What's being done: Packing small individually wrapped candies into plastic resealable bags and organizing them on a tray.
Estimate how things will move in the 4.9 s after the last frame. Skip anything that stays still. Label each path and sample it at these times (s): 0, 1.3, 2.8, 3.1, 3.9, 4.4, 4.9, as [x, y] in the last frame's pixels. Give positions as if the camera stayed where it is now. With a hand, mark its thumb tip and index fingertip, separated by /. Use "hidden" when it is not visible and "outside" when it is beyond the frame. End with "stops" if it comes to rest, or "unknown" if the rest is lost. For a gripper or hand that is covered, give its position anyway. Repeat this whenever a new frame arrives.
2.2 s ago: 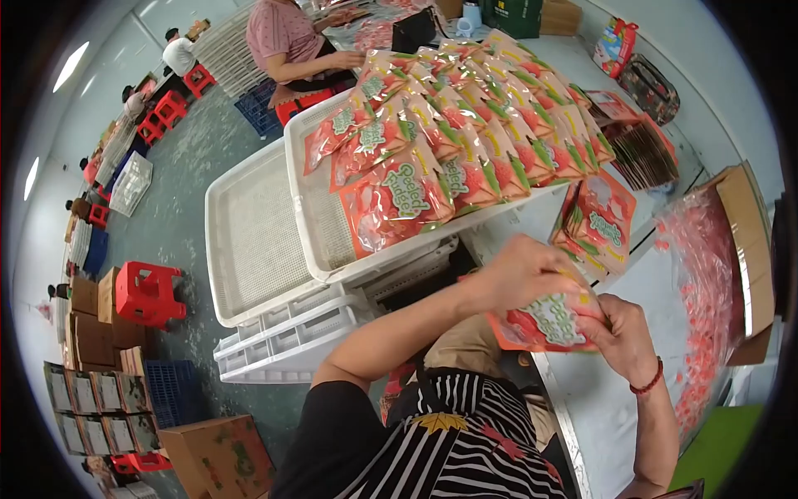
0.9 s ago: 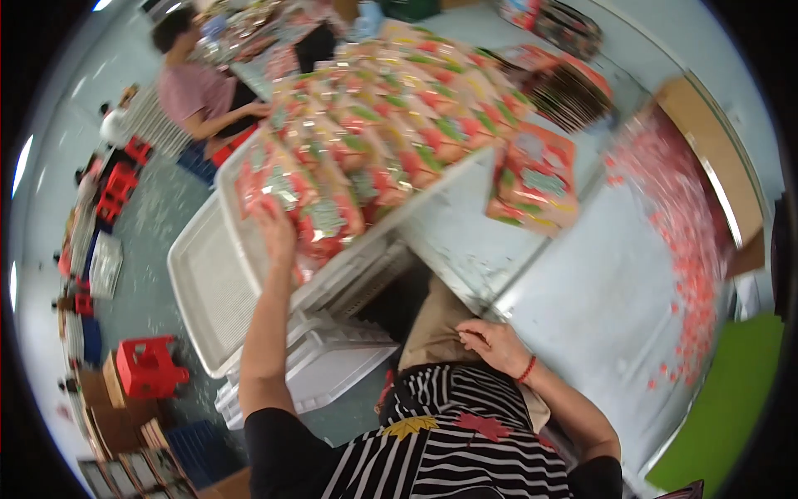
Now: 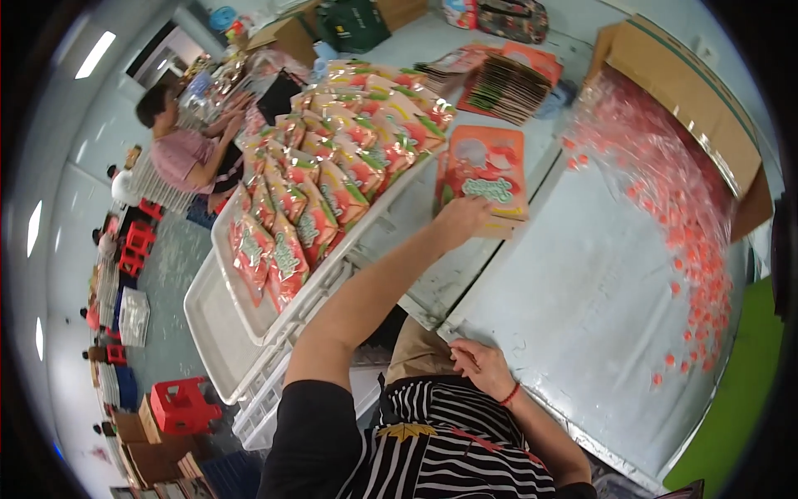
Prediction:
orange resealable candy bag: [486, 175] [511, 221] [541, 303] [525, 306] [480, 302] [478, 294] [480, 284]
left hand: [482, 218]/[490, 207] [541, 272]/[545, 250] [535, 318]/[563, 296] [516, 325]/[543, 280] [472, 319]/[481, 265] [470, 317]/[474, 259] [467, 305]/[476, 250]
right hand: [456, 353]/[451, 346] [545, 266]/[538, 271] [577, 340]/[570, 328] [681, 312]/[697, 305] [644, 329]/[665, 314] [607, 272]/[627, 250] [576, 299]/[601, 278]

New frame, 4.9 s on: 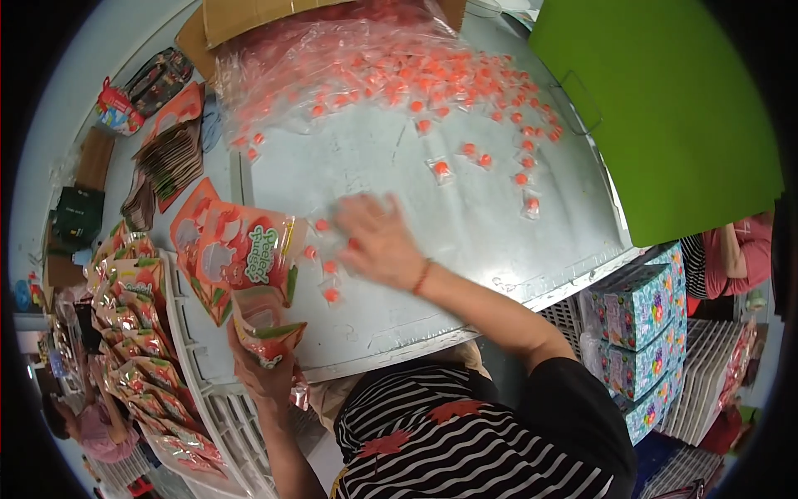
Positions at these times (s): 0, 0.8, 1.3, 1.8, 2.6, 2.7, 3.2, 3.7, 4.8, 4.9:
orange resealable candy bag: [266, 331] [264, 336] [265, 333] [268, 333] [263, 335] [264, 337] [264, 340] [265, 339] [259, 349] [261, 346]
handful of wrapped red candies: hidden hidden hidden hidden hidden hidden [423, 157] [416, 151] [425, 176] [423, 176]
left hand: [283, 348]/[232, 318] [283, 347]/[230, 321] [285, 345]/[231, 317] [291, 346]/[233, 317] [288, 346]/[227, 321] [289, 346]/[228, 323] [288, 347]/[227, 324] [289, 345]/[226, 324] [282, 356]/[221, 334] [285, 352]/[222, 330]
right hand: [350, 246]/[349, 208] [528, 137]/[505, 127] [396, 202]/[396, 172] [367, 199]/[377, 171] [411, 133]/[415, 114] [413, 150]/[416, 130] [502, 127]/[486, 125] [400, 129]/[397, 116] [470, 120]/[454, 106] [428, 166]/[423, 137]

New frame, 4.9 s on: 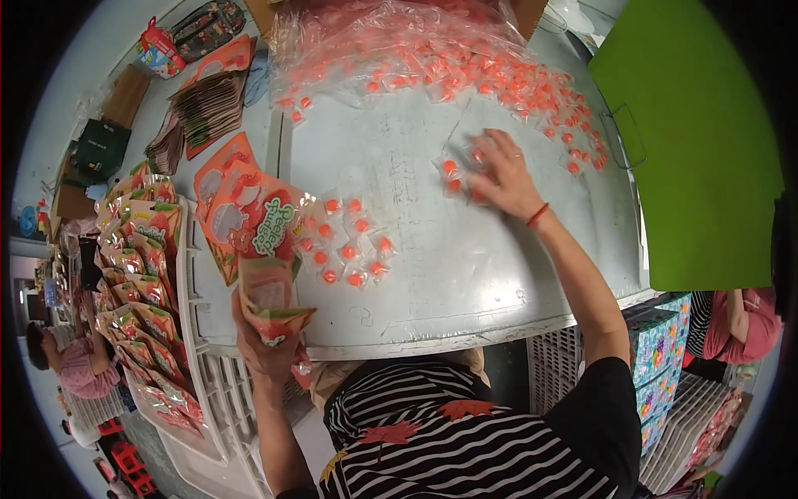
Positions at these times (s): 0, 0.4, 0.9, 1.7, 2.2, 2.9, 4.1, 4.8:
orange resealable candy bag: [273, 311] [325, 291] [319, 275] [260, 310] [290, 293] [303, 287] [295, 273] [223, 321]
handful of wrapped red candies: [470, 173] [464, 154] [353, 230] hidden hidden hidden hidden hidden
handful of wrapped red candies: hidden hidden hidden [364, 249] [379, 215] [341, 252] hidden hidden
left hand: [296, 322]/[236, 288] [347, 309]/[291, 264] [354, 282]/[299, 237] [288, 321]/[219, 299] [318, 302]/[254, 271] [343, 298]/[297, 254] [324, 289]/[252, 256] [262, 319]/[207, 311]
right hand: [479, 164]/[479, 134] [445, 160]/[447, 151] [343, 213]/[342, 214] [401, 219]/[409, 185] [379, 221]/[377, 207] [354, 260]/[342, 243] [333, 191]/[331, 158] [317, 261]/[308, 242]

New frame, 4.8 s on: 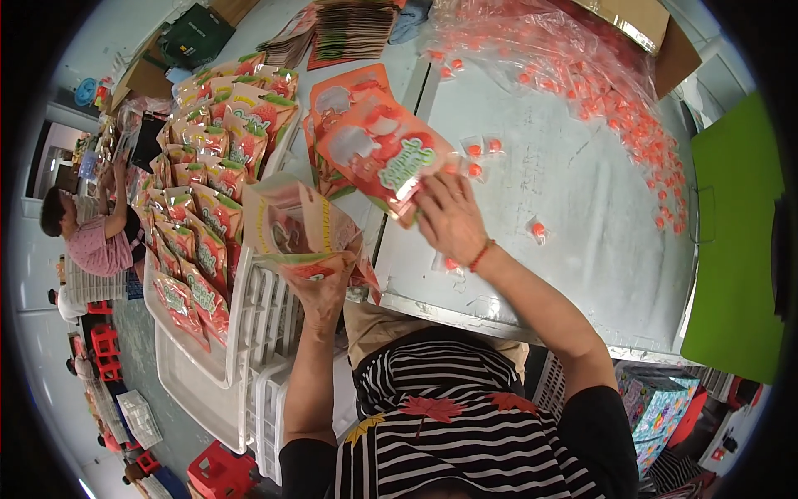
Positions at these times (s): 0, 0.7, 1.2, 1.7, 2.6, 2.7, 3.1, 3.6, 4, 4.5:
orange resealable candy bag: [305, 240] [319, 233] [290, 263] [287, 276] [420, 212] [422, 207] [422, 208] [434, 204] [424, 209] [440, 186]
orange resealable candy bag: [389, 156] [421, 141] [440, 127] [367, 119] stops
handful of wrapped red candies: hidden hidden hidden [466, 135] [524, 151] [533, 133] [464, 174] hidden hidden hidden
left hand: [351, 252]/[291, 223] [368, 255]/[300, 219] [336, 282]/[272, 250] [320, 292]/[276, 264] [450, 232]/[406, 167] [450, 228]/[406, 165] [457, 223]/[417, 163] [458, 220]/[429, 158] [459, 214]/[428, 157] [462, 212]/[415, 147]
right hand: [421, 215]/[420, 194] [417, 197]/[431, 173] [415, 165]/[422, 162] [440, 129]/[440, 117] [508, 147]/[514, 155] [509, 121]/[511, 138] [457, 142]/[461, 148] [489, 108]/[478, 125] [456, 155]/[455, 150] [518, 136]/[478, 143]

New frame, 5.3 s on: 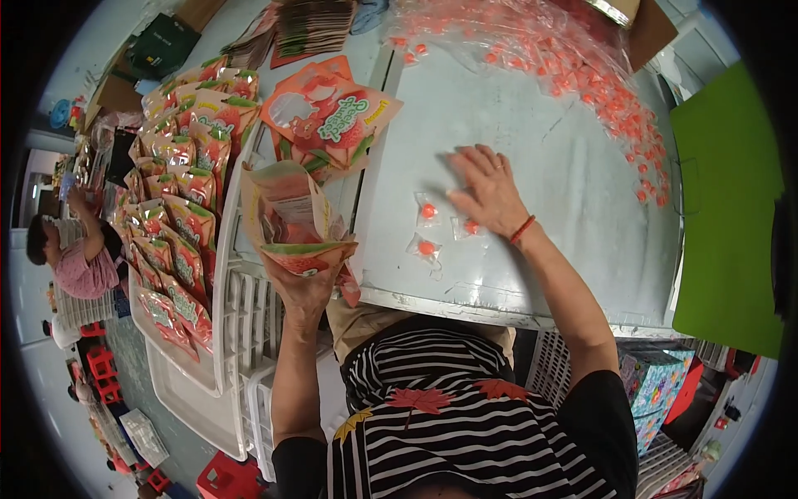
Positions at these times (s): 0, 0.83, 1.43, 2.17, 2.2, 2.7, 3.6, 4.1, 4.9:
orange resealable candy bag: [297, 228] [394, 201] [415, 194] [405, 180] [407, 182] [392, 251] [384, 251] [391, 250] [391, 259]
handful of wrapped red candies: [451, 222] [491, 160] [470, 153] hidden hidden hidden hidden hidden hidden
left hand: [334, 246]/[267, 211] [423, 229]/[363, 161] [449, 216]/[403, 150] [450, 205]/[371, 138] [447, 208]/[369, 142] [373, 224]/[378, 177] [363, 209]/[382, 202] [358, 205]/[381, 199] [367, 224]/[381, 212]
right hand: [451, 197]/[457, 153] [473, 151]/[476, 159] [494, 105]/[468, 113] [424, 198]/[430, 167] [423, 202]/[429, 169] [440, 274]/[460, 233] [445, 266]/[432, 230] [453, 242]/[451, 215] [449, 245]/[456, 224]

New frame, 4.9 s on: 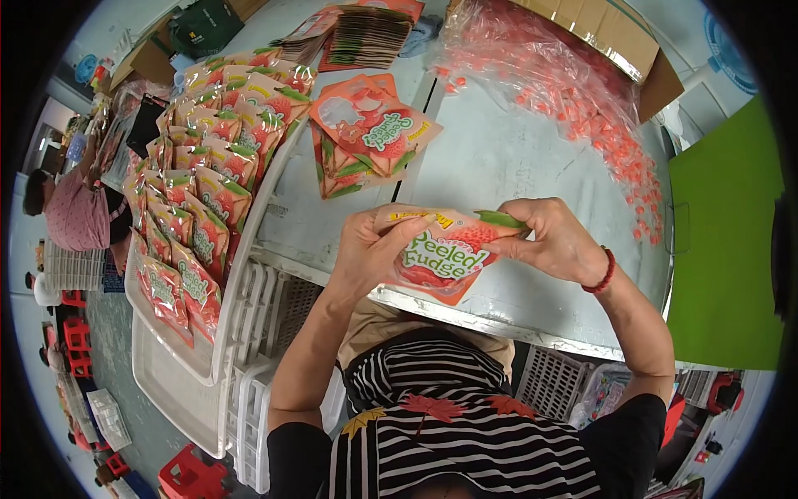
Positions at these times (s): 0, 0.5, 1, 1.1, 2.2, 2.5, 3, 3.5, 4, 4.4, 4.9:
orange resealable candy bag: [443, 253] [404, 264] [285, 298] [192, 319] [194, 293] [199, 268] [185, 282] [198, 283] stops
orange resealable candy bag: [375, 124] [375, 124] [375, 124] [375, 124] [375, 124] [375, 124] [375, 124] [372, 120] [441, 154] [471, 192] [469, 195]
left hand: [422, 222]/[433, 215] [413, 227]/[422, 222] [297, 239]/[306, 223] [213, 251]/[201, 230] [207, 304]/[194, 293] [211, 279]/[199, 271] [199, 272]/[174, 280] [403, 159]/[397, 142] [439, 205]/[429, 204] [439, 211]/[435, 204] [477, 242]/[493, 214]
right hand: [489, 249]/[494, 234] [457, 250]/[467, 231] [387, 264]/[388, 249] [296, 271]/[294, 255] [321, 307]/[317, 292] [321, 308]/[317, 297] [375, 287]/[371, 275] [410, 291]/[407, 283] [448, 221]/[450, 216] [463, 220]/[466, 228] [488, 234]/[485, 236]

